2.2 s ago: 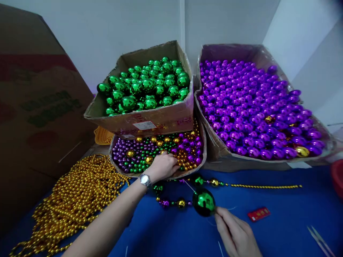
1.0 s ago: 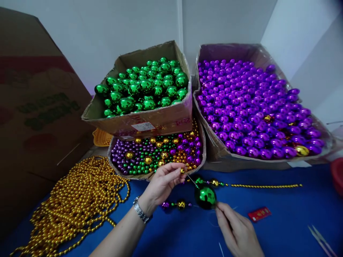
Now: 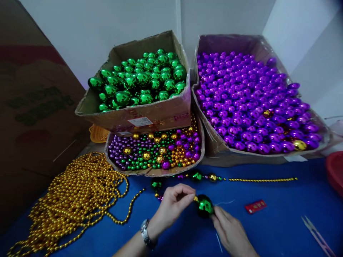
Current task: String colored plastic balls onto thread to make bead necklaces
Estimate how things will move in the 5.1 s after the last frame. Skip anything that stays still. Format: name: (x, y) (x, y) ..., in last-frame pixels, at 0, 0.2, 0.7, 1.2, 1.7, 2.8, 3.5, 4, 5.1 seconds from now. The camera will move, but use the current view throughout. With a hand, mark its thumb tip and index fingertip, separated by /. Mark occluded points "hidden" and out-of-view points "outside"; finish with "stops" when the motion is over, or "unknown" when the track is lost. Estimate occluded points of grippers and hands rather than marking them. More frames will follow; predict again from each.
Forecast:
long beading needle: (197, 200) (202, 197) (193, 193) (190, 190) (201, 183) (195, 188) (196, 187) (196, 187) (197, 190)
large green ball: (204, 206) (203, 209) (201, 218) stops
small gold bead: (196, 198) (196, 204) (197, 224) stops
medium purple ball: hidden hidden hidden hidden hidden hidden (178, 163) (179, 165) (193, 185)
medium gold ball: (146, 156) (146, 156) (146, 156) (147, 154) (172, 171) hidden hidden hidden hidden
left hand: (194, 194)/(196, 196) (195, 196)/(198, 197) (164, 171)/(168, 169) (148, 157)/(149, 151) (172, 170)/(173, 163) (174, 150)/(173, 145) (183, 168)/(184, 156) (184, 171)/(185, 158) (180, 177)/(178, 162)
right hand: (216, 213)/(209, 208) (215, 210)/(208, 198) (207, 211)/(199, 206) (208, 208)/(200, 207) (214, 202)/(208, 202) (210, 207)/(204, 206) stops

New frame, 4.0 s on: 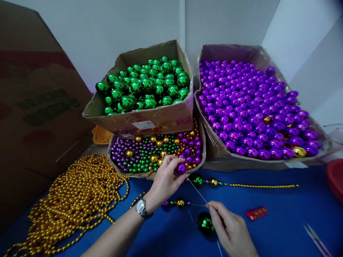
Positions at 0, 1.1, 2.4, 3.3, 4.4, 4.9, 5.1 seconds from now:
long beading needle: (198, 191) (199, 194) (191, 187) (193, 186) (209, 188) (210, 185) (204, 184)
medium purple ball: (182, 168) (195, 189) (201, 199) (205, 202) (224, 215) (222, 205) (216, 203)
small green bead: hidden hidden (169, 171) (151, 168) hidden hidden hidden
left hand: (187, 174)/(188, 162) (182, 180)/(181, 165) (168, 172)/(170, 166) (152, 170)/(152, 163) (169, 165)/(174, 159) (137, 161)/(139, 156) (139, 159)/(141, 154)
right hand: (213, 211)/(206, 209) (213, 212)/(206, 208) (211, 211)/(206, 210) (215, 215)/(210, 215) (237, 239)/(229, 227) (231, 223)/(225, 217) (226, 218)/(219, 212)

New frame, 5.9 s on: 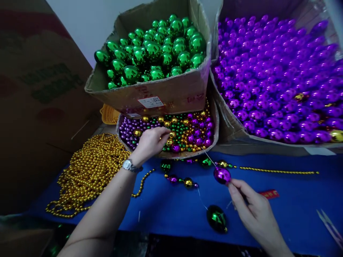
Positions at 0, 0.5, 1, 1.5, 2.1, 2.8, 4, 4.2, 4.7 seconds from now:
long beading needle: (211, 160) (214, 162) (211, 163) (204, 166) (200, 167) (201, 170) (207, 162) (203, 164) (200, 168)
medium purple ball: (222, 175) (226, 177) (221, 177) (215, 180) (213, 179) (210, 178) (221, 180) (217, 180) (215, 182)
small green bead: hidden hidden hidden hidden (186, 153) (196, 162) (212, 168) (208, 169) (204, 172)
medium gold ball: hidden hidden hidden hidden hidden hidden (188, 143) (186, 150) (189, 157)
left hand: (168, 135)/(171, 133) (179, 125)/(181, 124) (155, 140)/(157, 138) (157, 141)/(161, 138) (184, 152)/(188, 148) (193, 158)/(195, 155) (187, 139)/(191, 134) (185, 146)/(189, 141) (193, 159)/(193, 150)
right hand: (231, 188)/(225, 185) (235, 190)/(229, 187) (230, 190)/(225, 187) (225, 192)/(220, 193) (224, 192)/(217, 190) (221, 191)/(213, 187) (231, 192)/(225, 194) (229, 194)/(224, 195) (227, 195)/(221, 191)

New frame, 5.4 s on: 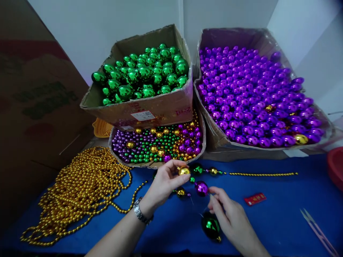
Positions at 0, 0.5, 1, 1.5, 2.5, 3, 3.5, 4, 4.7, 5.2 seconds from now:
long beading needle: (191, 179) (197, 180) (200, 178) (202, 173) (196, 178) (197, 179) (223, 177) (241, 162) (292, 149) (283, 148)
multicolored bead necklace strand: (177, 192) (177, 192) (177, 192) (177, 192) (177, 192) (177, 192) (177, 192) (203, 202) (192, 198) (189, 198)
large green ball: (211, 226) (211, 226) (211, 226) (211, 226) (211, 226) (211, 226) (211, 226) (211, 226) (204, 209) (206, 208)
medium purple ball: (201, 188) (205, 193) (208, 195) (212, 188) (208, 191) (209, 189) (212, 199) (221, 210) (218, 198) (212, 198)
small green bead: (192, 180) (199, 184) (203, 184) (205, 177) (199, 181) (199, 182) hidden hidden (224, 196) (219, 196)
medium gold ball: (184, 173) (193, 176) (197, 174) (198, 168) (191, 173) (192, 175) (213, 194) (228, 203) (235, 194) (229, 195)
small purple bead: hidden hidden hidden hidden (180, 161) (185, 167) (208, 181) (236, 198) (247, 192) (242, 194)
left hand: (190, 177)/(187, 166) (188, 179)/(187, 161) (144, 141)/(145, 137) (144, 141)/(148, 140) (179, 159)/(181, 156) (187, 169)/(186, 161) (221, 174)/(220, 176) (225, 171)/(224, 158) (206, 232)/(199, 200) (202, 213)/(198, 198)
right hand: (213, 200)/(207, 192) (212, 197)/(206, 184) (216, 196)/(209, 184) (218, 194)/(212, 180) (216, 197)/(210, 183) (217, 196)/(210, 182) (229, 192)/(221, 178) (244, 184)/(234, 181) (280, 177)/(267, 173) (273, 179)/(262, 175)

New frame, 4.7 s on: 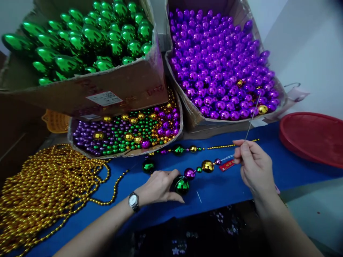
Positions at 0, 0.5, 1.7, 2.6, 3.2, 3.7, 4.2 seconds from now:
long beading needle: (252, 119) (245, 119) (236, 127) (261, 120) (254, 120) (246, 123) (241, 125)
multicolored bead necklace strand: (166, 178) (162, 180) (164, 175) (180, 176) (174, 178) (169, 179) (166, 180)
large green ball: (181, 186) (183, 184) (185, 171) (187, 166) (188, 185) (185, 186) (185, 192)
small gold bead: hidden hidden (187, 180) (192, 174) (189, 176) (187, 178) hidden
medium purple ball: (189, 173) (184, 175) (196, 173) (203, 166) (199, 176) (194, 182) (190, 182)
small green bead: (199, 170) (194, 171) (204, 171) (210, 165) (205, 172) (202, 178) (198, 179)
medium gold ball: (207, 166) (202, 169) (210, 169) (218, 163) (213, 169) (210, 173) (205, 174)
small purple bead: (218, 162) (213, 165) (216, 165) (226, 161) (221, 164) (218, 166) (213, 169)
left hand: (184, 203)/(179, 178) (180, 189)/(178, 176) (186, 183)/(185, 164) (193, 168)/(191, 157) (196, 194)/(195, 178) (190, 193)/(189, 179) (191, 197)/(182, 190)
right hand: (242, 145)/(233, 143) (237, 148)/(229, 145) (231, 150)/(223, 149) (250, 148)/(241, 146) (245, 147)/(236, 146) (240, 148)/(232, 147) (237, 148)/(229, 147)

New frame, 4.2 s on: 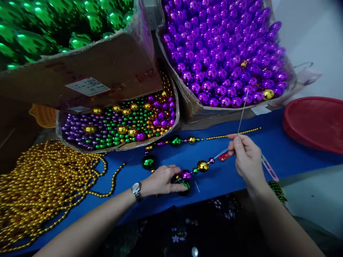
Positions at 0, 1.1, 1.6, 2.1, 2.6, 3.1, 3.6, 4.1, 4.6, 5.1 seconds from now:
long beading needle: (243, 113) (251, 108) (229, 118) (263, 120) (268, 107) (250, 106) (246, 107) (269, 103) (278, 103) (226, 125)
multicolored bead necklace strand: (160, 174) (159, 171) (137, 164) (134, 166) (117, 170) (130, 175) (119, 172) (115, 174) (107, 179) (96, 184)
large green ball: (182, 183) (184, 171) (161, 166) (109, 181) stops
medium purple ball: (186, 175) (201, 165) (201, 165) (168, 164) (161, 169) (148, 176) (153, 174) hidden hidden (138, 181)
small green bead: (195, 171) (142, 179) stops
medium gold ball: (203, 166) (215, 156) (215, 156) (215, 156) (215, 156) (215, 156) (191, 165) (169, 174) (161, 175) (161, 175)
small purple bead: (211, 161) (157, 180) stops
left hand: (188, 189)/(180, 182) (166, 191)/(157, 191) (163, 176)/(159, 170) (195, 169)/(192, 167) (180, 174)/(178, 166) (148, 155)/(153, 147) (187, 176)/(188, 164) (172, 179)/(173, 168) (165, 179)/(165, 160) (98, 120)/(100, 114)
right hand: (237, 138)/(228, 137) (243, 134)/(234, 134) (225, 145)/(218, 143) (250, 139)/(245, 136) (247, 134)/(243, 132) (236, 139)/(229, 137) (236, 140)/(228, 138) (253, 132)/(249, 130) (259, 134)/(254, 131) (225, 153)/(221, 146)

